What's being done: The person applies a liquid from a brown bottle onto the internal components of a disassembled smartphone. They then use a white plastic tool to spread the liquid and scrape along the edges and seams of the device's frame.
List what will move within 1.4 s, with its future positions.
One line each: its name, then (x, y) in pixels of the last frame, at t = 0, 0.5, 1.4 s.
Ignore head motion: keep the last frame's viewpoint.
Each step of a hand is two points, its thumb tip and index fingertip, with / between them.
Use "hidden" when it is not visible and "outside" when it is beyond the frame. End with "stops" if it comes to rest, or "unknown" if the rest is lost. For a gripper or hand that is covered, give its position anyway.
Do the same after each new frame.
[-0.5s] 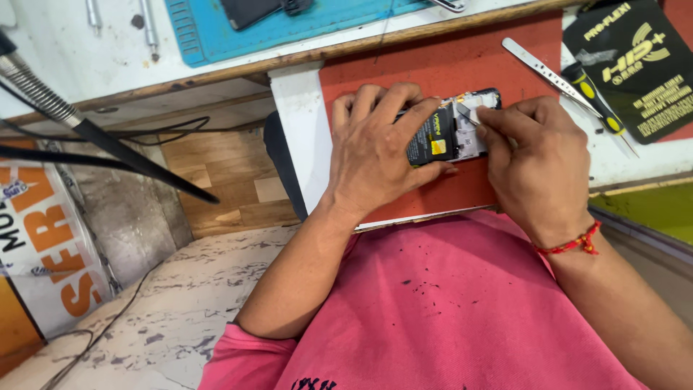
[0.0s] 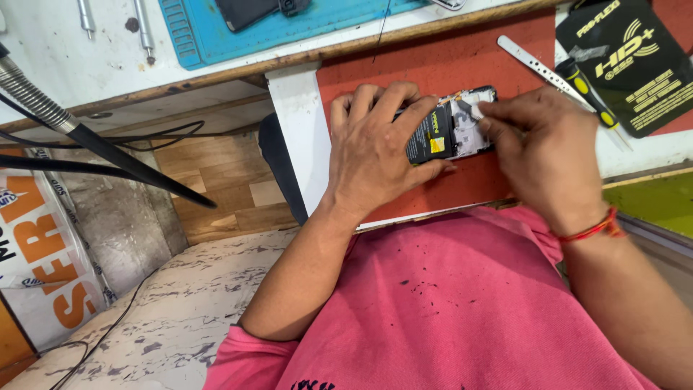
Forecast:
white plastic scraper tool: (478, 112) (484, 106) (584, 117)
left hand: (449, 172)/(433, 101) (447, 171)/(433, 100) (458, 92)/(455, 89)
right hand: (486, 123)/(486, 110) (492, 124)/(485, 117) (590, 129)/(606, 118)

